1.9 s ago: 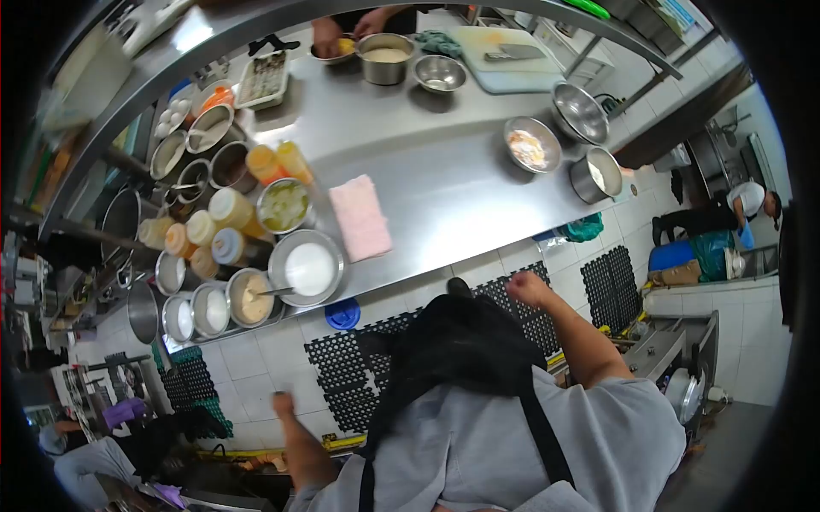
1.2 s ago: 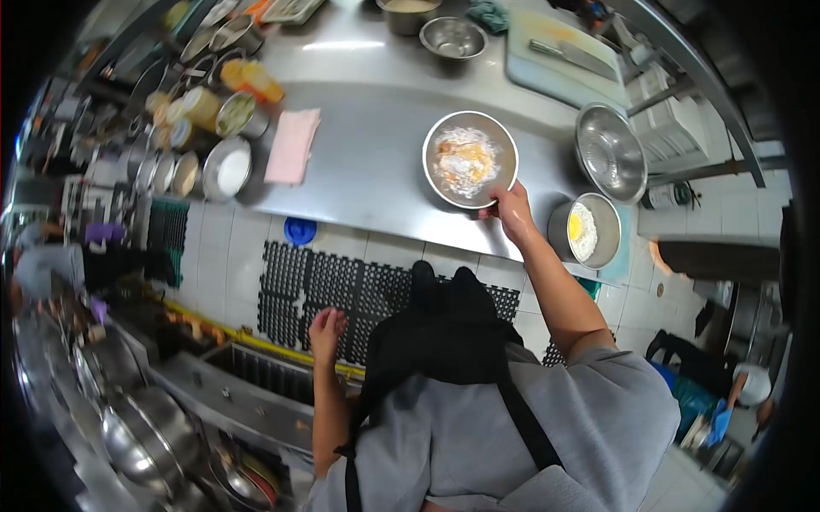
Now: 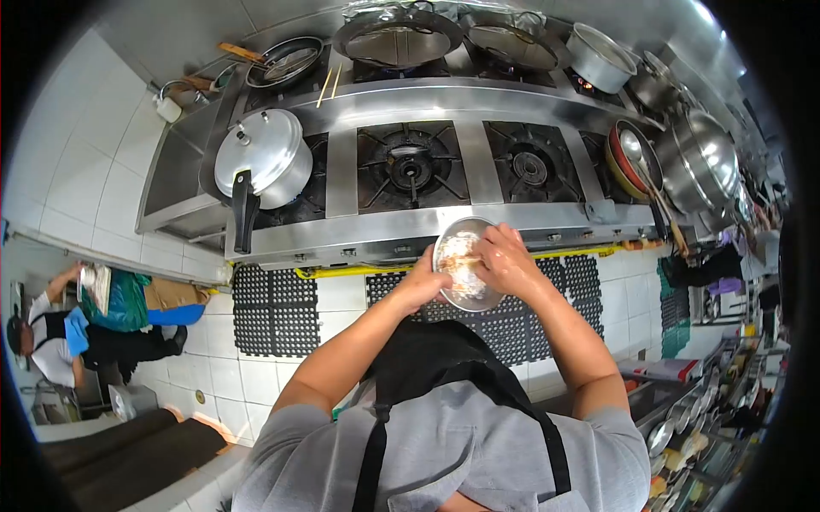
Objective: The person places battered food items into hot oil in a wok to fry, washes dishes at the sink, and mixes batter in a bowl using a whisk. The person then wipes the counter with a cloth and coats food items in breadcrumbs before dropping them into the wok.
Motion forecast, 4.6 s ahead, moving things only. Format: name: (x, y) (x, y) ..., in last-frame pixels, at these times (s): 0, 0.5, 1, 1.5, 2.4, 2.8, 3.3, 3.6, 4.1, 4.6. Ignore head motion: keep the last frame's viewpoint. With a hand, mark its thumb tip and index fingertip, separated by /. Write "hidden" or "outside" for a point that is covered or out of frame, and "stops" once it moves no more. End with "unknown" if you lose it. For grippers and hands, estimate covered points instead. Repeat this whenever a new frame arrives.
small steel mixing bowl: (469, 265) (436, 174) (413, 46) (401, 107) (425, 73) (419, 77) (400, 70) (401, 83) (412, 55) (418, 60)
flour-coated food piece: hidden (436, 177) (413, 10) (402, 41) stops
flour-coated food piece: hidden hidden hidden hidden hidden (408, 84) (375, 26) (372, 46) (378, 36) (378, 36)
left hand: (452, 279)/(450, 243) (423, 193)/(422, 174) (406, 66)/(413, 64) (390, 123)/(390, 122) (419, 93)/(409, 83) (409, 95)/(404, 89) (392, 89)/(387, 86) (391, 103)/(385, 97) (404, 77)/(397, 70) (409, 78)/(406, 76)
right hand: (482, 261)/(483, 250) (454, 173)/(449, 163) outside (410, 28)/(411, 27) (423, 82)/(415, 70) (418, 75)/(415, 69) (379, 20)/(381, 17) (371, 31)/(372, 27) (422, 50)/(416, 47) (434, 61)/(428, 55)

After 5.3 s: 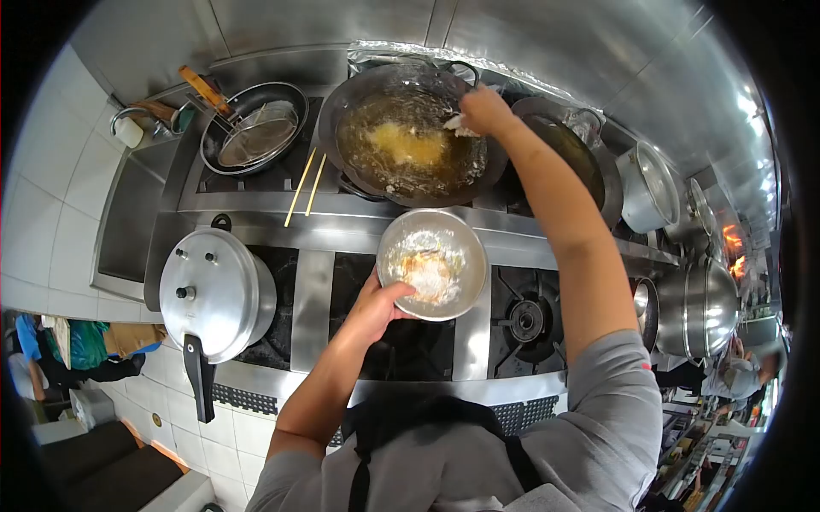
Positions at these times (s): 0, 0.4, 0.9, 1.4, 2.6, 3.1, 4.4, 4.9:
small steel mixing bowl: (432, 264) (434, 256) (443, 271) (433, 248) (422, 304) (540, 367) (583, 468) (587, 466)
flour-coated food piece: (459, 124) (461, 141) (459, 150) (459, 150) hidden hidden hidden hidden
flour-coated food piece: hidden hidden (426, 276) (430, 266) (390, 147) (390, 147) hidden hidden
left hand: (410, 284)/(409, 259) (411, 283)/(410, 258) (426, 304)/(414, 263) (410, 280)/(406, 257) (393, 339)/(389, 304) (507, 401)/(505, 367) (434, 382)/(431, 384) (434, 382)/(432, 383)
right hand: (466, 120)/(469, 111) (472, 134)/(469, 120) (443, 284)/(436, 267) (449, 262)/(444, 248) (482, 169)/(488, 161) (566, 373)/(550, 367) (596, 478)/(587, 470) (600, 476)/(591, 468)

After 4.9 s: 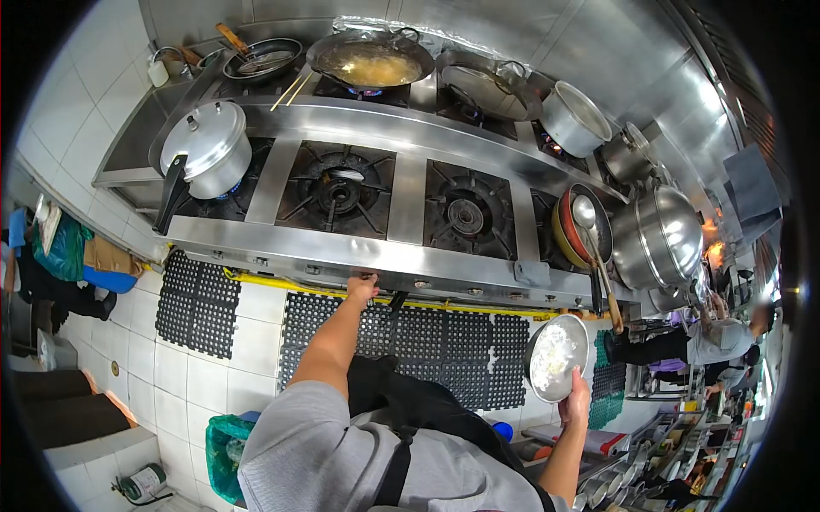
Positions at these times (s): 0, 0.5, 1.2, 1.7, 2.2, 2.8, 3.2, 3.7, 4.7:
small steel mixing bowl: (557, 358) (532, 337) (210, 280) (114, 269) (95, 209) (175, 122) (208, 145) (210, 133) (210, 133)
left hand: (376, 271)/(375, 275) (360, 309)/(347, 306) (212, 389)/(217, 392) (154, 370)/(159, 372) (160, 400)/(164, 405) (41, 180)/(36, 177) (46, 141)/(40, 140) (45, 141)/(40, 138) unknown
right hand: (578, 364)/(564, 362) (551, 343)/(537, 345) (218, 268)/(221, 289) (118, 260)/(121, 276) (97, 207)/(95, 219) (169, 126)/(168, 132) (206, 148)/(204, 156) (193, 161)/(201, 162) unknown

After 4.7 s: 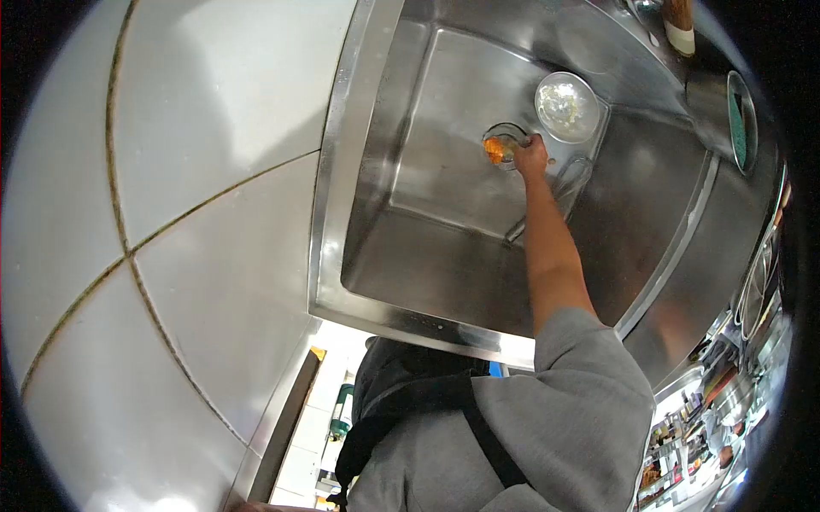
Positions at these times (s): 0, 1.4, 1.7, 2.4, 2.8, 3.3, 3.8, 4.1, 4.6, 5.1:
round metal sink strainer: hidden (509, 438) (495, 462) (478, 446) (471, 426) (473, 430) (502, 447) (530, 448) (616, 318) (630, 146)

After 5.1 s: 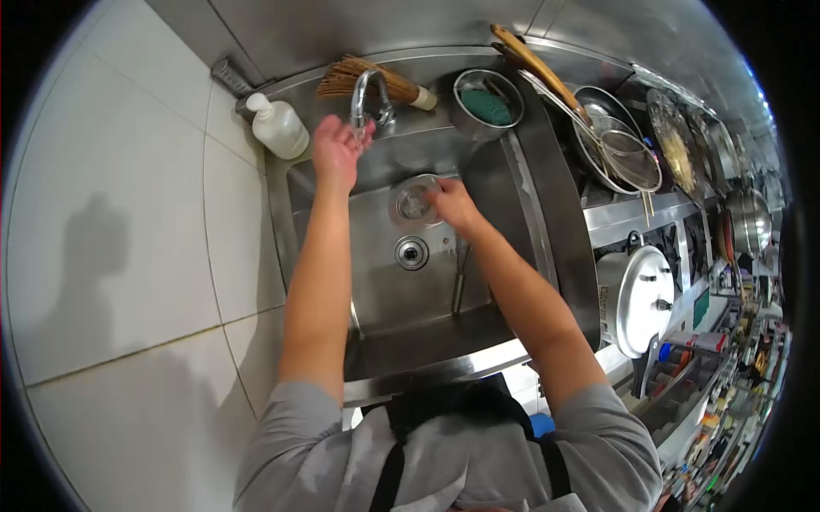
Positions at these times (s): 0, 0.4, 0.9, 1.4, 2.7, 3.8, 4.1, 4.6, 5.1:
round metal sink strainer: (418, 201) (362, 184) (366, 186) (375, 186) (414, 253) stops
chrome faucet handle: (382, 124) (383, 119) (383, 119) (383, 119) (383, 119) (383, 119) (383, 119) (383, 119) (402, 126)
left hand: (332, 117)/(346, 113) (351, 182)/(357, 183) (348, 168)/(362, 160) (367, 177)/(375, 165) (415, 250)/(411, 246) (392, 241)/(384, 235) (385, 194)/(382, 196) (393, 187)/(390, 188) (411, 115)/(391, 107)
right hand: (425, 190)/(423, 189) (349, 159)/(360, 160) (358, 160)/(367, 162) (354, 161)/(367, 162) (386, 172)/(393, 179) (456, 246)/(456, 245) (453, 258)/(454, 252) (447, 257)/(448, 251) (472, 302)/(475, 295)

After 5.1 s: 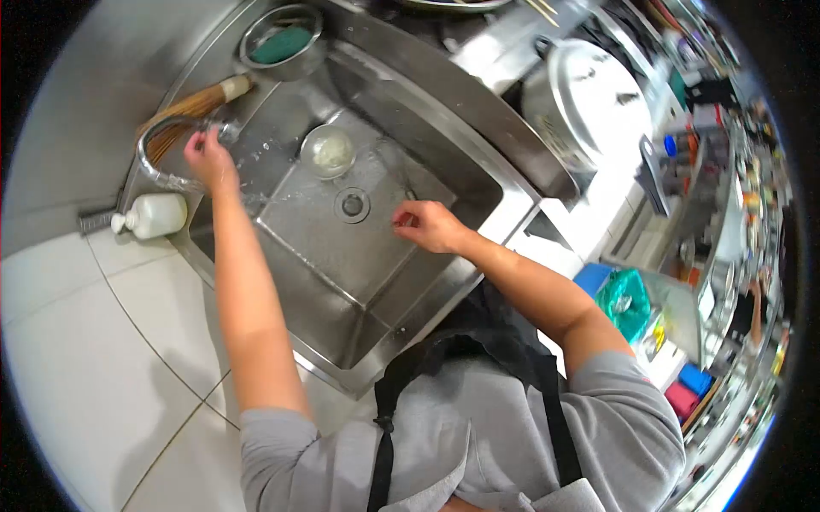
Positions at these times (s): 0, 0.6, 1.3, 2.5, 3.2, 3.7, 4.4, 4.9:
metal wire whisk: (407, 187) (407, 187) (407, 187) (407, 187) (407, 187) (407, 187) (400, 188) (393, 198)
left hand: (213, 121)/(200, 128) (259, 145)/(245, 125) (264, 156)/(254, 147) (185, 142)/(199, 142) (388, 202)/(391, 209) (412, 203)/(407, 209) (415, 208)/(406, 204) (426, 207)/(416, 211)
right hand: (398, 228)/(399, 216) (691, 353)/(686, 354) (616, 341)/(614, 336) (228, 171)/(234, 175) (561, 280)/(564, 270) (589, 337)/(591, 334) (588, 309)/(589, 308) (560, 385)/(564, 384)

